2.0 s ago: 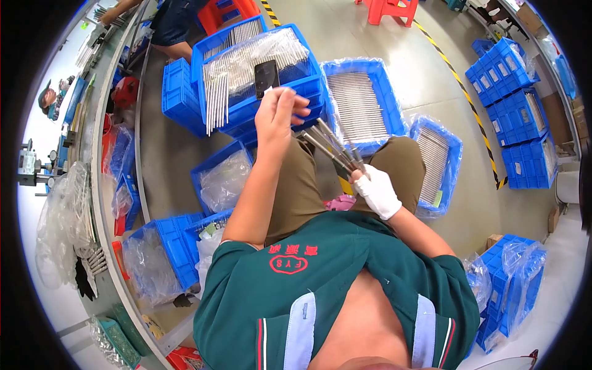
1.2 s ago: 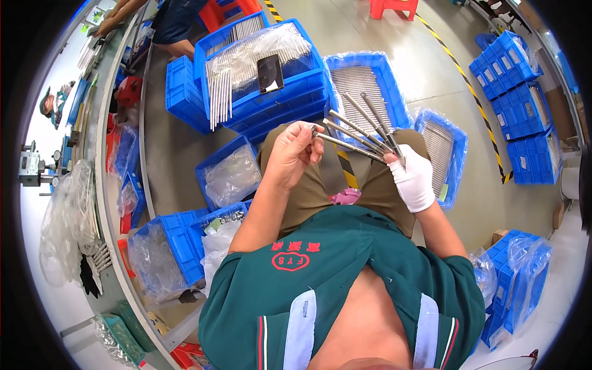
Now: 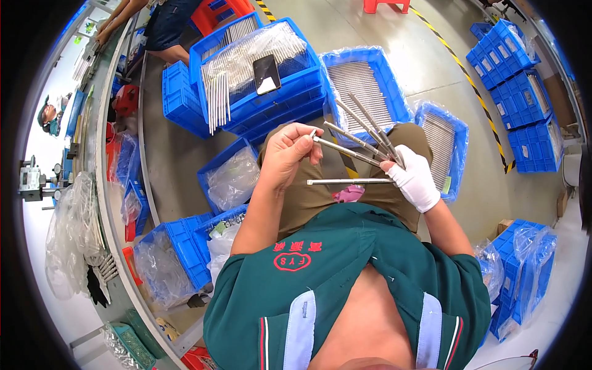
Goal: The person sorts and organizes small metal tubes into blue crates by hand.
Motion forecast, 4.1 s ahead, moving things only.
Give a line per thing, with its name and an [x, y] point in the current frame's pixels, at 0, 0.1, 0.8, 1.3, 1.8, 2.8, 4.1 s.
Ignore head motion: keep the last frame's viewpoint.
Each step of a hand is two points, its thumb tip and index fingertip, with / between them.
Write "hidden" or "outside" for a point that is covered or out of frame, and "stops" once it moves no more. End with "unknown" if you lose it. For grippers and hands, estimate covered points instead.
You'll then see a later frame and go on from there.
small metal ring gauge: [313, 135] [313, 137] [303, 137] [309, 145] [306, 143] [299, 138] [339, 112]
bunch of metal tubes: [364, 146] [363, 147] [351, 158] [354, 164] [345, 171] [341, 187] [367, 163]
left hand: [308, 135]/[318, 132] [310, 138]/[319, 134] [299, 139]/[308, 133] [307, 153]/[315, 138] [322, 167]/[325, 157] [299, 142]/[307, 135] [325, 107]/[349, 110]
right hand: [383, 164]/[390, 165] [384, 164]/[390, 165] [374, 171]/[382, 177] [375, 176]/[382, 187] [369, 180]/[375, 184] [363, 194]/[368, 201] [388, 184]/[396, 175]

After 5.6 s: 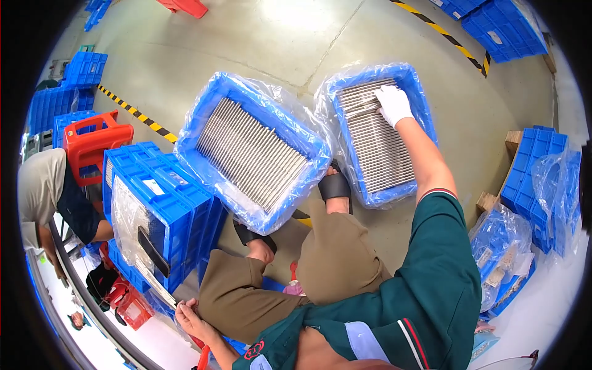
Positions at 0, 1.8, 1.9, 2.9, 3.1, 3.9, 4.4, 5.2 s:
small metal ring gauge: [180, 304] [190, 309] [191, 310] [192, 320] [193, 322] [190, 312] [209, 332] [237, 342]
bunch of metal tubes: hidden hidden hidden [241, 139] [242, 143] [224, 237] [242, 310] [237, 319]
left hand: [181, 306]/[183, 301] [191, 311]/[189, 306] [192, 313]/[190, 307] [192, 322]/[191, 315] [192, 324]/[190, 316] [193, 315]/[189, 306] [200, 335]/[211, 327] [236, 348]/[232, 334]
right hand: [379, 108]/[378, 95] [302, 110]/[293, 98] [283, 120]/[272, 111] [252, 126]/[254, 125] [254, 130]/[259, 129] [261, 263]/[273, 260] [282, 326]/[285, 317] [270, 333]/[274, 324]

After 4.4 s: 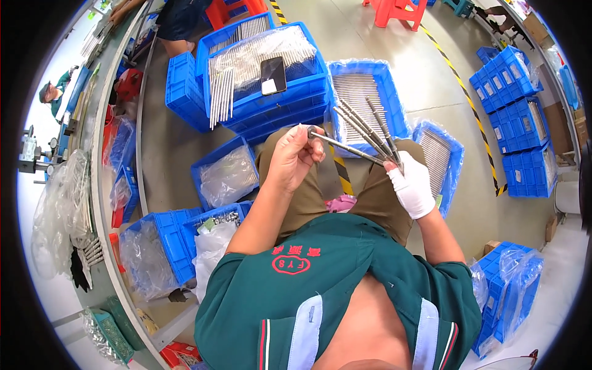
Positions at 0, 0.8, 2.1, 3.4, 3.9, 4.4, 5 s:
small metal ring gauge: [309, 132] [336, 154] [286, 145] [329, 168] [296, 144] [317, 159] [310, 136]
bunch of metal tubes: [368, 137] [356, 139] [354, 166] [332, 178] [334, 186] [332, 188] [328, 195]
left hand: [300, 127]/[319, 131] [331, 157]/[336, 147] [295, 153]/[304, 145] [324, 176]/[325, 163] [294, 148]/[304, 141] [319, 172]/[326, 156] [304, 137]/[316, 135]
right hand: [388, 164]/[390, 163] [372, 165]/[375, 165] [374, 181]/[375, 192] [358, 186]/[366, 201] [361, 195]/[364, 207] [358, 195]/[360, 206] [351, 207]/[357, 214]

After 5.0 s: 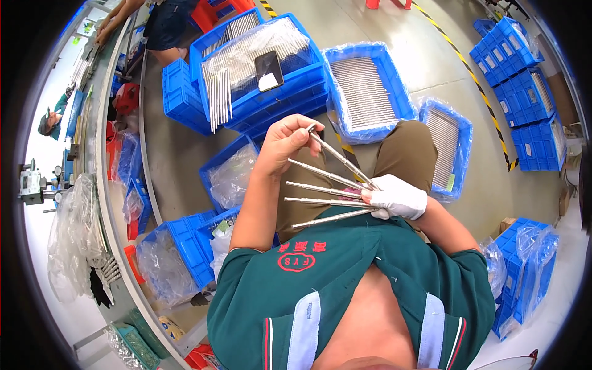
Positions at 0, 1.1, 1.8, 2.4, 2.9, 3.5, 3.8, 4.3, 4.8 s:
small metal ring gauge: [311, 129] [279, 111] hidden hidden hidden [313, 118] [319, 126] [349, 146] [305, 121]
bunch of metal tubes: [337, 186] [337, 182] [354, 127] [344, 167] [341, 131] [375, 125] [373, 125] [364, 130] [367, 137]
left hand: [305, 130]/[317, 126] [284, 117]/[297, 110] [331, 132]/[344, 135] [326, 117]/[325, 117] [290, 83]/[301, 84] [302, 115]/[318, 118] [311, 121]/[327, 123] [344, 148]/[347, 138] [300, 119]/[314, 119]
right hand: [361, 196]/[369, 203] [368, 188]/[370, 198] [353, 102]/[358, 89] [360, 171]/[357, 194] [359, 159]/[365, 167] [389, 150]/[388, 151] [395, 153]/[397, 152] [391, 158]/[395, 154] [392, 160]/[394, 165]

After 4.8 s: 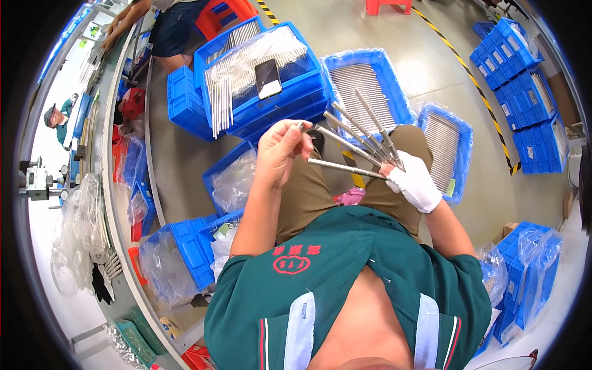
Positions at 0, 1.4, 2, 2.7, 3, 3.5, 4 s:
small metal ring gauge: [300, 127] [306, 143] [287, 144] [301, 142] [302, 147] [305, 144] [304, 155]
bunch of metal tubes: [361, 142] [353, 162] [353, 168] [339, 181] [340, 184] [341, 181] [341, 189]
left hand: [294, 125]/[308, 125] [299, 143]/[312, 138] [296, 152]/[304, 144] [297, 153]/[307, 136] [300, 158]/[308, 142] [303, 150]/[312, 142] [305, 154]/[309, 154]
right hand: [385, 164]/[387, 169] [380, 174]/[388, 182] [374, 183]/[379, 192] [366, 195]/[374, 204] [368, 198]/[375, 206] [365, 194]/[371, 203] [364, 202]/[370, 211]

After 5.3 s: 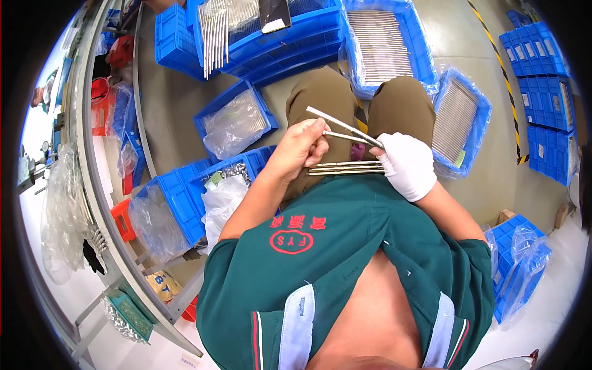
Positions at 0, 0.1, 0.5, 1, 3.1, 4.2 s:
small metal ring gauge: hidden hidden [314, 115] hidden hidden [245, 55]
bunch of metal tubes: [353, 133] [354, 130] [361, 127] [354, 122] [272, 32] [349, 32]
left hand: [321, 121]/[329, 133] [324, 120]/[332, 131] [317, 121]/[328, 113] [315, 111]/[331, 117] [278, 84]/[290, 86] [234, 51]/[252, 50]
right hand: [378, 149]/[386, 148] [378, 144]/[387, 143] [379, 147]/[387, 159] [386, 140]/[397, 143] [272, 42]/[268, 49] [355, 66]/[353, 76]

